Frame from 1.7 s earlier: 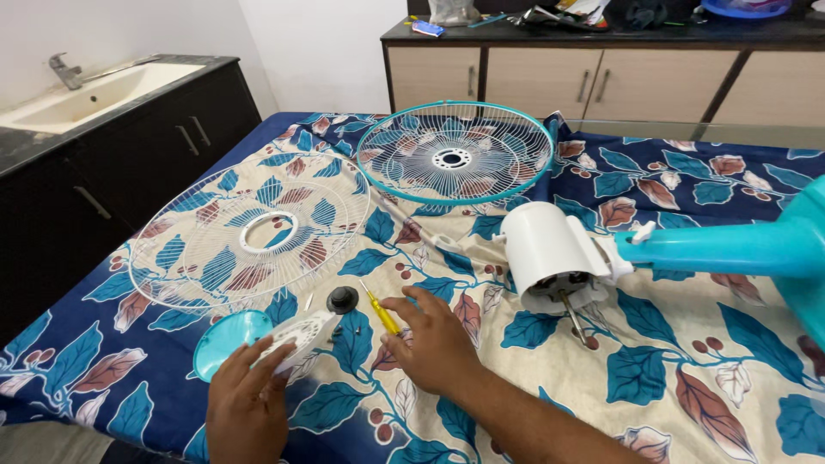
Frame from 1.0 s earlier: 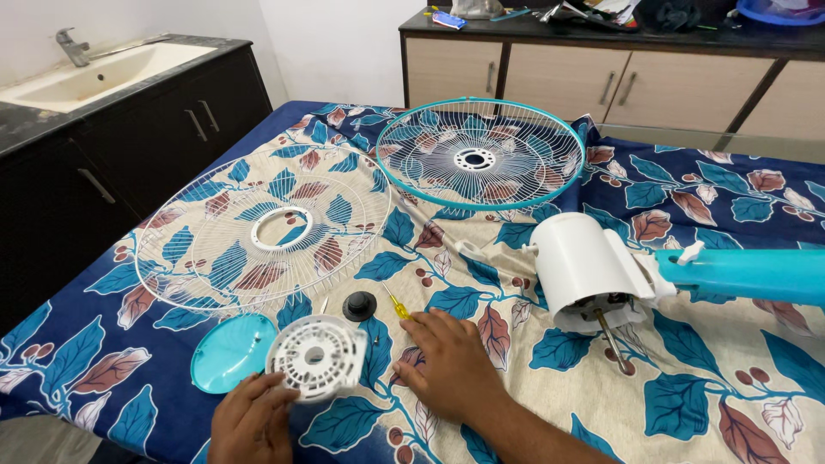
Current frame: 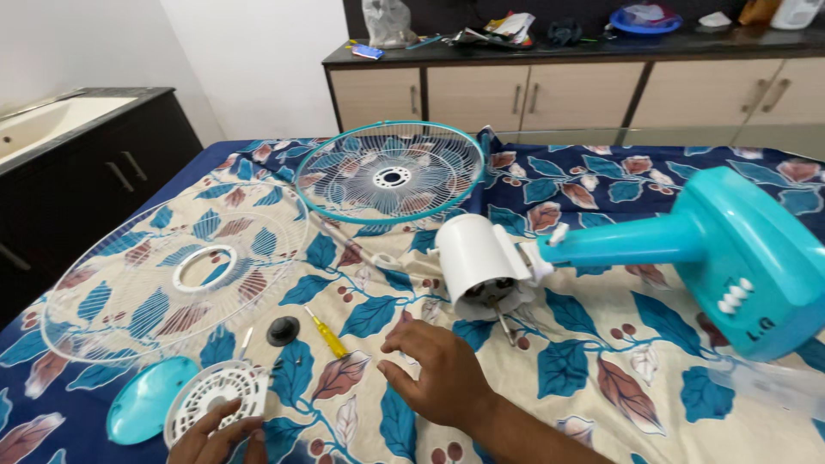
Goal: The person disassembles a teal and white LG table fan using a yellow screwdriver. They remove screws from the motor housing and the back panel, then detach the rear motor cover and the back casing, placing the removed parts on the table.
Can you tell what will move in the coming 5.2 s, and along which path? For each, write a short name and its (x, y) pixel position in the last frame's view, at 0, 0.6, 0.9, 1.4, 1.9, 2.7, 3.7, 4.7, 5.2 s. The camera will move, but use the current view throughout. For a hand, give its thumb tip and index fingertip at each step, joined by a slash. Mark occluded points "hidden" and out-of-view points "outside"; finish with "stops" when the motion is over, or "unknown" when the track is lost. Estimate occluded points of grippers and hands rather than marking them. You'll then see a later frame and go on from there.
white round slotted motor cover: (217, 405) (229, 392) stops
teal fan stand with base: (709, 251) (709, 251) (691, 252) (700, 261) (698, 258) stops
left hand: (257, 431)/(251, 424) (532, 345)/(464, 268) (522, 343)/(458, 268) (490, 334)/(449, 268) (488, 338)/(448, 269) stops
right hand: (384, 368)/(391, 353) (569, 311)/(576, 302) (550, 258)/(583, 231) (565, 252)/(546, 249) (563, 246)/(550, 248) (556, 250)/(550, 236) (571, 250)/(547, 243) (546, 253)/(541, 249) (549, 258)/(543, 250)

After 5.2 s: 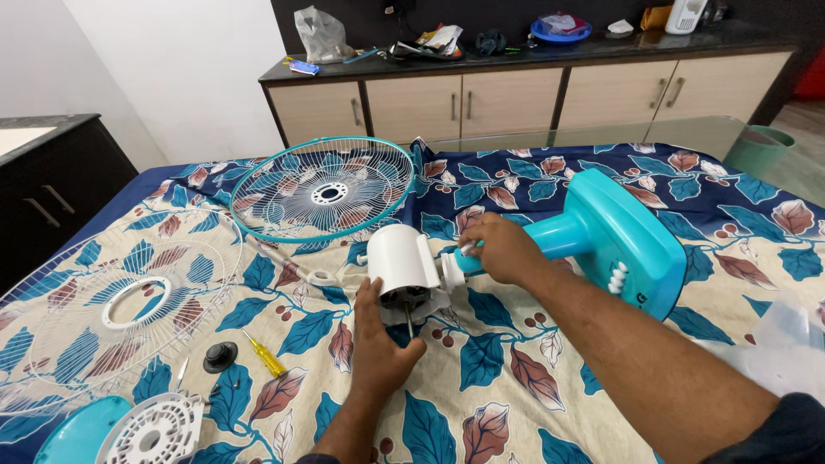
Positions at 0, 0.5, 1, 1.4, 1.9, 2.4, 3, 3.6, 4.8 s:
yellow screwdriver: (264, 354) (264, 354) (264, 354) (264, 354) (264, 354) (264, 354) (264, 354) (264, 354) (485, 350)
white wing knob with bolt: (470, 245) (473, 247) (458, 291) (445, 331) (431, 365) (295, 425) (241, 443) hidden hidden
left hand: (416, 341)/(376, 279) (415, 344)/(377, 279) (415, 342)/(376, 280) (417, 338)/(372, 278) (416, 381)/(410, 364) (295, 442)/(288, 415) (246, 460)/(233, 436) (276, 413)/(267, 389) (417, 359)/(406, 355)
right hand: (470, 255)/(464, 248) (473, 254)/(466, 255) (471, 272)/(460, 268) (453, 348)/(452, 315) (439, 376)/(442, 359) (314, 434)/(301, 420) (269, 455)/(262, 432) (351, 425)/(355, 412) (472, 353)/(483, 341)

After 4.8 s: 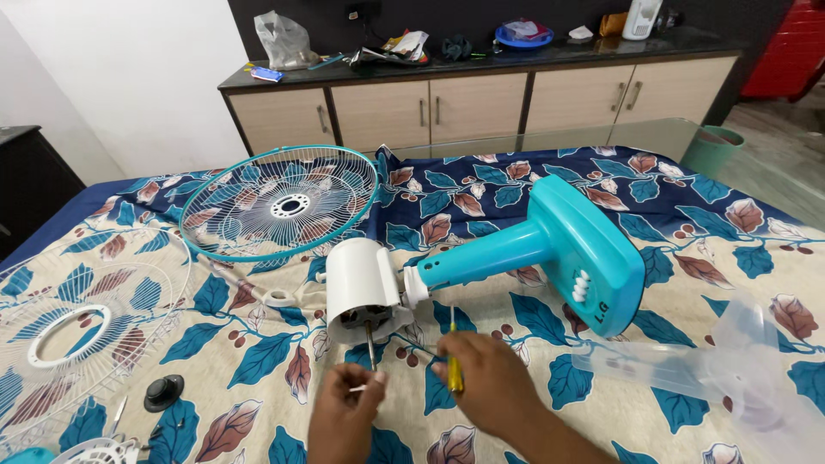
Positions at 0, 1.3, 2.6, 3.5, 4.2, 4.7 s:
yellow screwdriver: (454, 361) (499, 378) (436, 303) (433, 307) (412, 318) (405, 327)
teal fan stand with base: (561, 249) (566, 274) (554, 289) stops
white fan motor housing: (363, 287) (350, 372) (331, 371) (332, 359) (313, 379) (313, 379)
left hand: (382, 378)/(371, 373) (397, 422)/(380, 450) (399, 404)/(374, 383) (397, 394)/(382, 348) (395, 332)/(387, 280) (414, 334)/(406, 314)
right hand: (436, 369)/(447, 355) (489, 385)/(489, 372) (416, 344)/(439, 273) (416, 337)/(430, 299) (409, 348)/(410, 341) (413, 360)/(412, 348)

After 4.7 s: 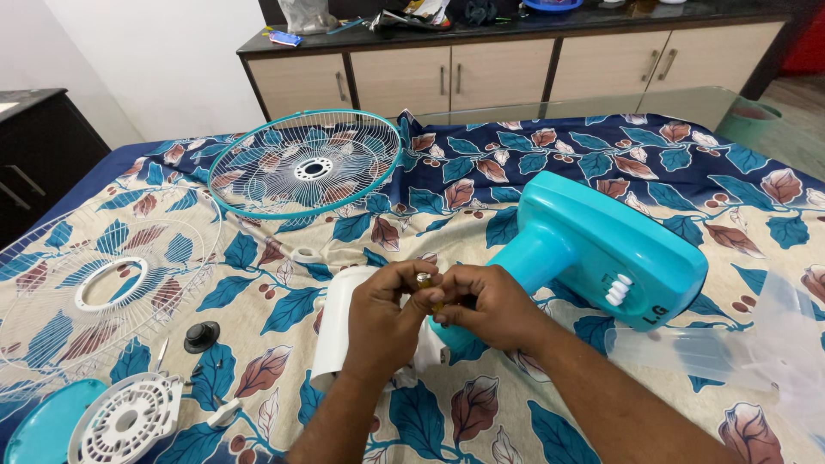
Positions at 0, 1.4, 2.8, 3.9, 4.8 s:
yellow screwdriver: (427, 289) (430, 293) (426, 300) (419, 302) (429, 308)
left hand: (440, 290)/(433, 272) (433, 299)/(431, 272) (443, 312)/(431, 284) (438, 304)/(431, 287) (449, 312)/(436, 290)
right hand: (437, 316)/(437, 305) (435, 312)/(423, 301) (431, 317)/(430, 308) (432, 332)/(431, 307) (435, 334)/(436, 313)

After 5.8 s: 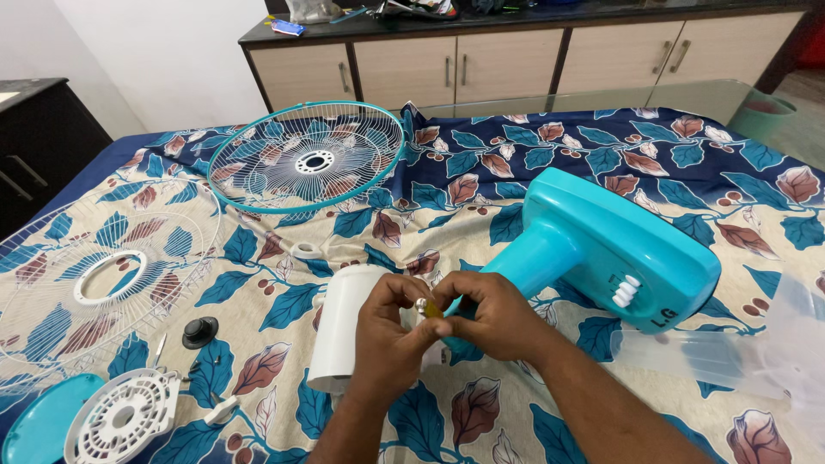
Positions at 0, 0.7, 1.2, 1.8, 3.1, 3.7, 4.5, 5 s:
yellow screwdriver: (429, 309) (431, 297) (425, 303) (435, 302) (516, 264) (455, 303) (486, 305) (461, 366)
left hand: (448, 319)/(432, 294) (432, 297)/(436, 284) (446, 304)/(429, 287) (427, 304)/(436, 286) (464, 371)/(466, 338) (459, 369)/(472, 334) (457, 369)/(457, 328) (458, 392)/(477, 391)
right hand: (433, 327)/(435, 311) (436, 320)/(425, 302) (431, 319)/(430, 306) (439, 320)/(435, 310) (499, 274)/(492, 272) (474, 312)/(459, 298) (466, 316)/(474, 304) (448, 379)/(456, 367)

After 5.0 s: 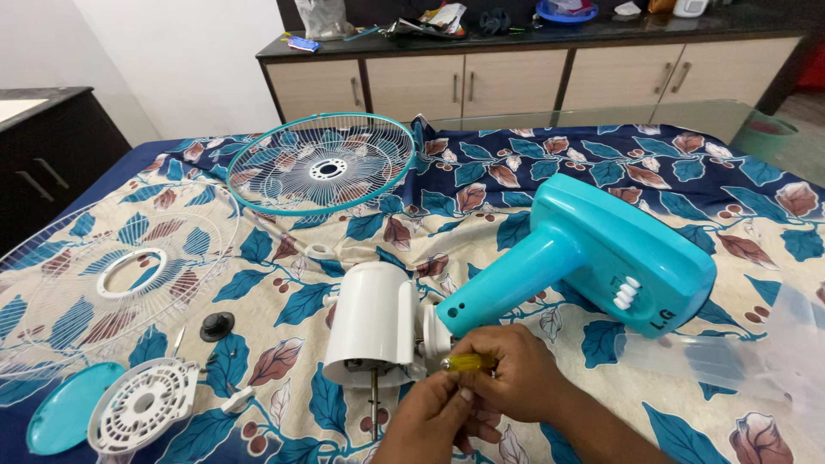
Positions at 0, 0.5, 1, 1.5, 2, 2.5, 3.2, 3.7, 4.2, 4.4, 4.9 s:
yellow screwdriver: (465, 363) (304, 354) (274, 356) (276, 361) stops
teal fan stand with base: (588, 258) (588, 258) (588, 258) (588, 258) (588, 258) (587, 257) (610, 254) (613, 250) (604, 253) stops
white fan motor housing: (371, 321) (371, 321) (371, 321) (371, 321) (371, 321) (373, 320) (367, 315) (374, 280) (380, 257) (373, 264) (373, 264)
left hand: (463, 389)/(481, 389) (240, 385)/(217, 367) (228, 414)/(211, 396) (229, 417)/(212, 391) (250, 406)/(227, 382) (416, 389)/(318, 306) (381, 369)/(329, 309) (376, 324)/(338, 272) (377, 296)/(345, 249) (433, 332)/(435, 315) (438, 345)/(433, 339)
right hand: (454, 374)/(461, 363) (310, 411)/(306, 405) (246, 445)/(262, 367) (250, 447)/(261, 388) outside/(254, 447) (517, 290)/(523, 293) (526, 272)/(523, 268) (528, 274)/(513, 266) (517, 282)/(549, 272) (512, 282)/(533, 285) (459, 338)/(469, 324)

